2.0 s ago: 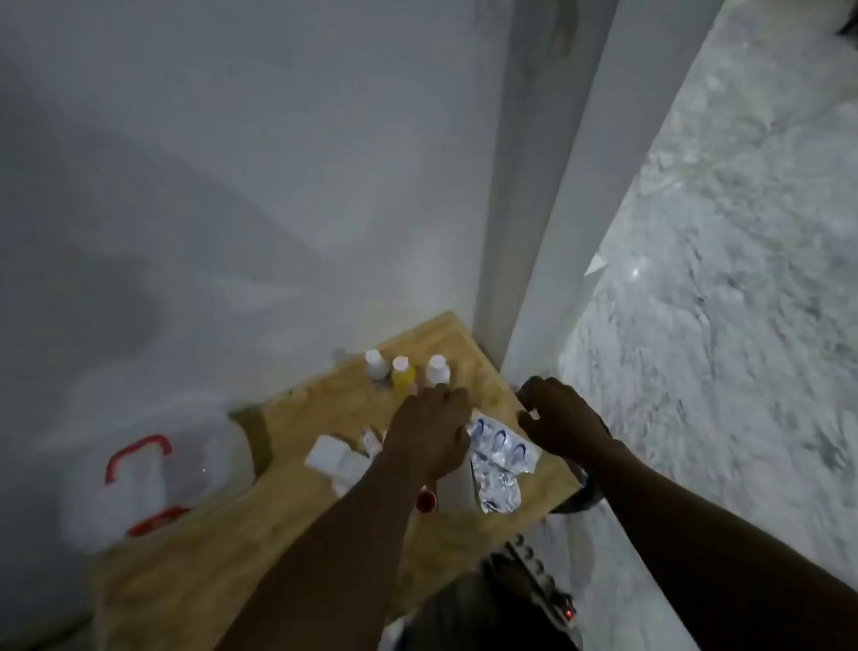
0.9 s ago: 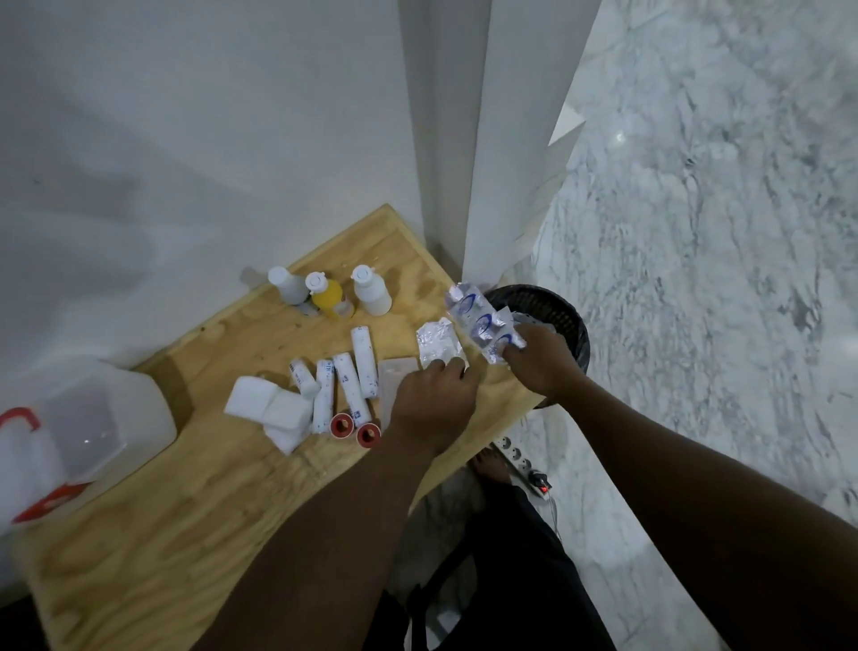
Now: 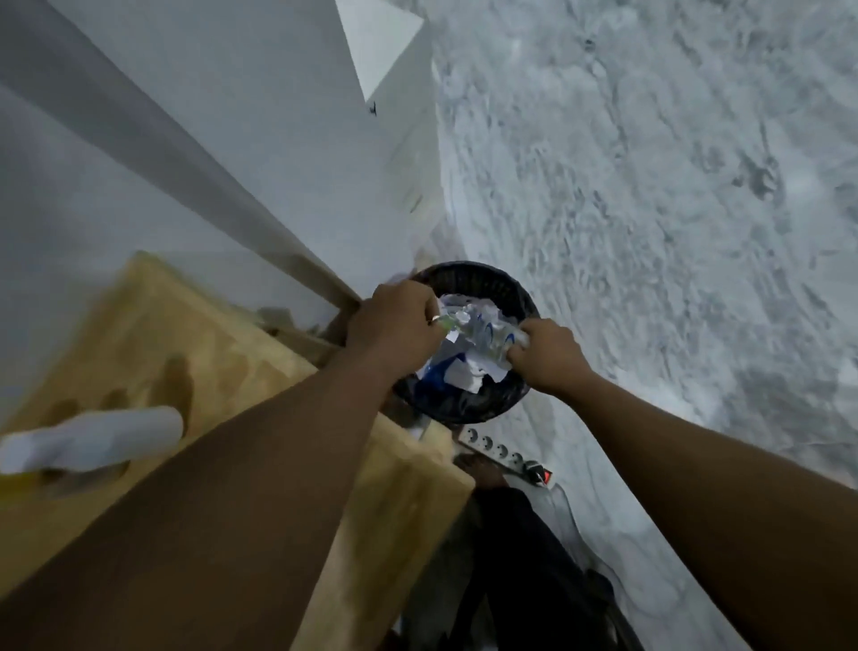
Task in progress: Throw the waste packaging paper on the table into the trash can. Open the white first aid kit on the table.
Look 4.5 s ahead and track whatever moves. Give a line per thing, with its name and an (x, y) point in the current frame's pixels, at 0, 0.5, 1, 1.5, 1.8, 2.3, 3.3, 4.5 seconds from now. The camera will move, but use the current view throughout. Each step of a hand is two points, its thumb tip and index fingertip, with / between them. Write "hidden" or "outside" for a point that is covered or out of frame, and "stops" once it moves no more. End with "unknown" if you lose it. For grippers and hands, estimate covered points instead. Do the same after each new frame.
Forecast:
white wrapper with blue print: (491, 336) (481, 358) (468, 360) hidden hidden hidden hidden hidden
crumpled silver foil wrapper: (452, 326) (465, 338) hidden hidden hidden hidden hidden hidden
left hand: (443, 319)/(434, 323) (464, 351)/(456, 345) (445, 341)/(437, 326) outside unknown
right hand: (515, 347)/(527, 357) (496, 363)/(507, 372) (482, 336)/(485, 343) (24, 209)/(27, 230) unknown

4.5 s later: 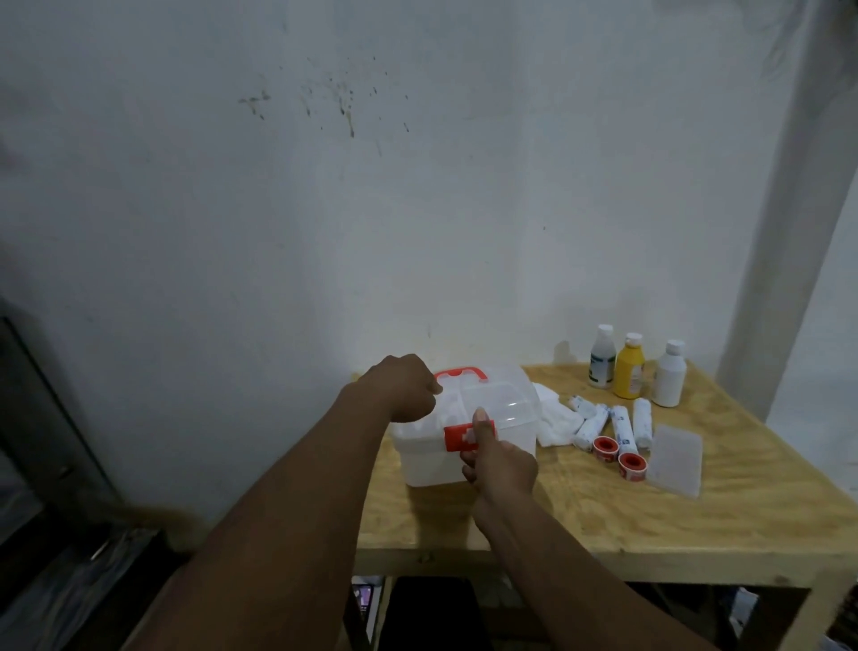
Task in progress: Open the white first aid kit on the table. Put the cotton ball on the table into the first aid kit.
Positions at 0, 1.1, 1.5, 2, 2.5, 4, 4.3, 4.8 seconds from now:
white first aid kit with clear lid and red latch: (465, 427) (462, 425) (467, 436) (470, 458) (466, 446) (441, 415) stops
left hand: (422, 394)/(437, 383) (406, 311)/(398, 306) (411, 318)/(395, 315) (408, 364)/(393, 358) (405, 395)/(387, 408) (374, 384)/(372, 405) (382, 390)/(379, 411) (383, 391)/(380, 412)
right hand: (482, 411)/(478, 436) (502, 299)/(509, 290) (492, 327)/(500, 316) (483, 370)/(508, 362) (510, 375)/(521, 383) (506, 362)/(507, 359) (615, 389)/(629, 382) (649, 440)/(707, 433)

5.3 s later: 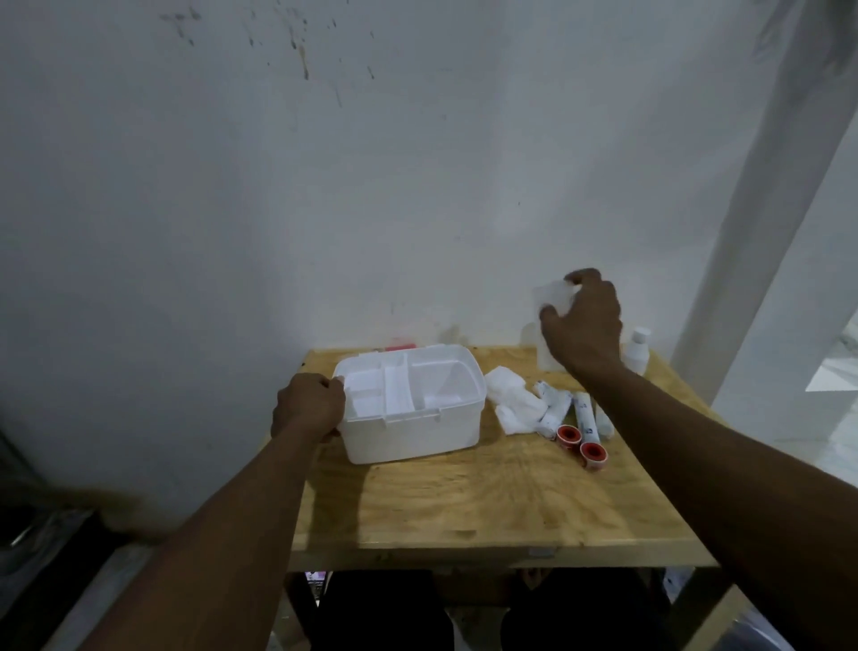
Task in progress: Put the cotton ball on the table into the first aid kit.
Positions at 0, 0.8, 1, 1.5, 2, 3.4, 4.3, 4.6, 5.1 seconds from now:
flat translucent packet: (554, 322) (420, 387) (419, 386) hidden hidden hidden hidden hidden hidden
white cotton pad: (504, 383) (504, 383) (504, 383) (504, 383) (504, 383) (508, 378) (516, 331) (457, 308) (329, 342)
white cotton pad: (523, 403) (523, 403) (523, 403) (523, 403) (523, 403) (531, 401) (554, 346) (517, 328) (374, 365)
left hand: (338, 376)/(337, 395) (338, 373)/(340, 395) (337, 374)/(342, 398) (339, 373)/(342, 398) (338, 374)/(342, 400) (500, 374)/(504, 357) (510, 326)/(496, 331) (431, 311)/(452, 294) (333, 339)/(321, 337)
right hand: (548, 309)/(571, 281) (437, 391)/(437, 386) (443, 387)/(441, 389) (403, 335)/(410, 384) (396, 333)/(395, 382) (524, 397)/(543, 398) (582, 342)/(554, 329) (534, 315)/(519, 324) (378, 359)/(388, 355)

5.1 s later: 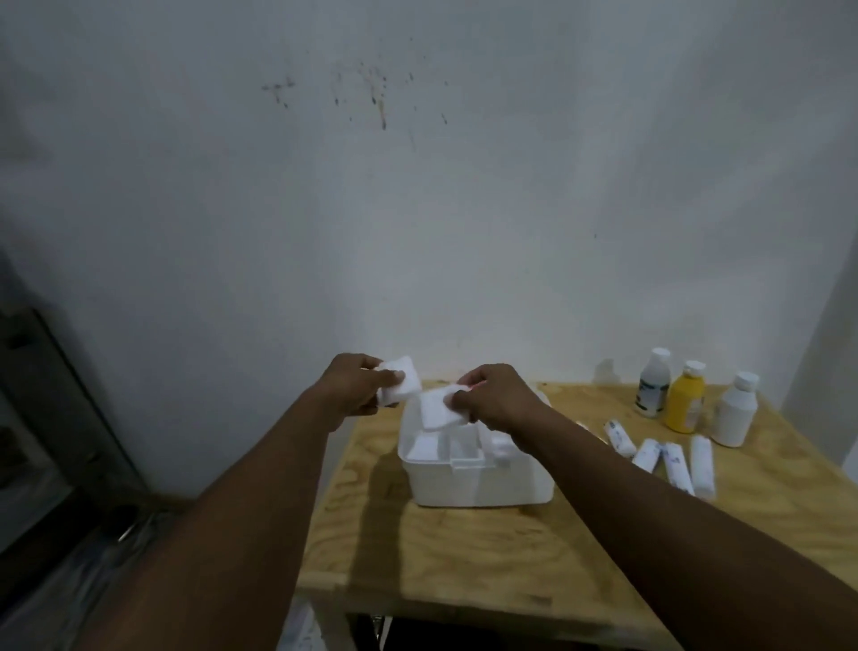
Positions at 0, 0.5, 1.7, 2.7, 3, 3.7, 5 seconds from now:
white cotton pad: (398, 380) (412, 390) (435, 407) (429, 404) (429, 404) (429, 404) hidden
white cotton pad: (444, 407) (421, 439) (424, 442) (426, 428) (426, 428) (426, 428) hidden
white cotton pad: (584, 437) (584, 437) (584, 437) (584, 437) (584, 437) (598, 421) (416, 387)
white cotton pad: (597, 468) (597, 468) (597, 468) (597, 468) (597, 468) (600, 449) (423, 433)
left hand: (402, 377)/(391, 374) (412, 385)/(405, 382) (426, 402)/(420, 402) (547, 387)/(543, 379) (585, 417)/(584, 400) (588, 411)/(590, 399) (414, 378)/(397, 373)
right hand: (447, 401)/(457, 396) (429, 436)/(442, 419) (445, 434)/(442, 441) (609, 420)/(607, 427) (602, 466)/(605, 453) (606, 456)/(613, 445) (440, 430)/(445, 418)

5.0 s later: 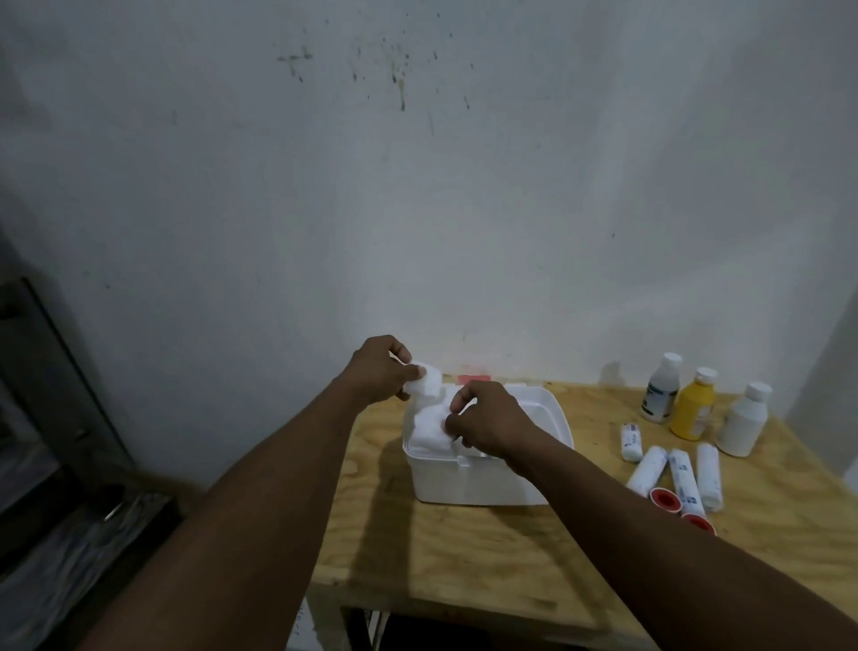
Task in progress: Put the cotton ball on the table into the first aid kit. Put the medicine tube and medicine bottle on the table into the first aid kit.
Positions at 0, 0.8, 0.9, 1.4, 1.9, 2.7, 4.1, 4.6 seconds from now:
white cotton pad: (424, 381) (440, 399) stops
left hand: (422, 372)/(404, 365) (437, 393)/(431, 396) (438, 396)/(431, 396) (435, 398)/(428, 403) (490, 355)/(482, 361) (502, 394)/(490, 388) (447, 382)/(448, 375) (629, 436)/(627, 425)
right hand: (448, 426)/(453, 414) (439, 430)/(429, 429) (438, 433)/(429, 428) (441, 428)/(432, 428) (545, 371)/(533, 373) (618, 436)/(620, 426) (497, 395)/(495, 395) (699, 471)/(690, 473)

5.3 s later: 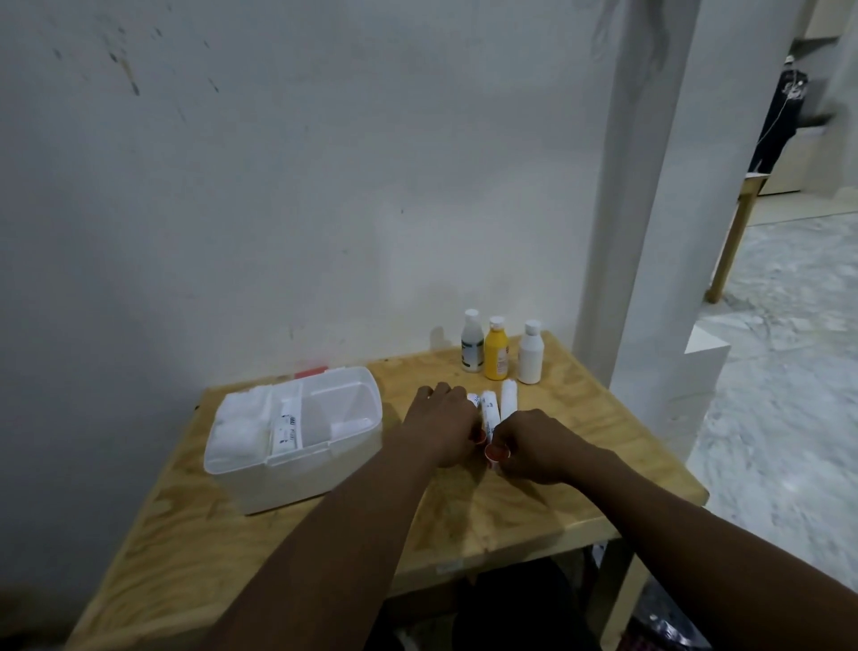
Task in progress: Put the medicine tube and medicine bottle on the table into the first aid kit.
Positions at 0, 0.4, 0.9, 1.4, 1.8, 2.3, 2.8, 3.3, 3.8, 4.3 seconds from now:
red and white tape roll: (477, 438) (449, 377) (238, 356) (260, 368) (283, 380) (292, 393) (290, 394) stops
red and white tape roll: (497, 454) (480, 387) (290, 381) (279, 410) stops
long white wrapped roll: (472, 403) (472, 403) (472, 403) (472, 403) (472, 403) (472, 403) (472, 403) (472, 403) (467, 406) (434, 379)
long white wrapped roll with blue print: (489, 413) (489, 413) (489, 413) (489, 413) (489, 413) (489, 413) (489, 413) (489, 413) (493, 409) (477, 391)
left hand: (481, 434)/(470, 424) (451, 371)/(446, 366) (254, 357)/(243, 357) (269, 373)/(264, 366) (286, 382)/(284, 374) (293, 392)/(288, 389) (285, 392)/(280, 399) (379, 366)/(375, 367) (468, 437)/(460, 408) (439, 363)/(429, 344)
right hand: (493, 459)/(499, 465) (478, 390)/(487, 390) (282, 386)/(292, 377) (279, 408)/(276, 403) (302, 387)/(288, 394) (324, 385)/(308, 389) (329, 391)/(314, 390) (445, 367)/(453, 377) (485, 431)/(495, 417) (472, 384)/(486, 373)

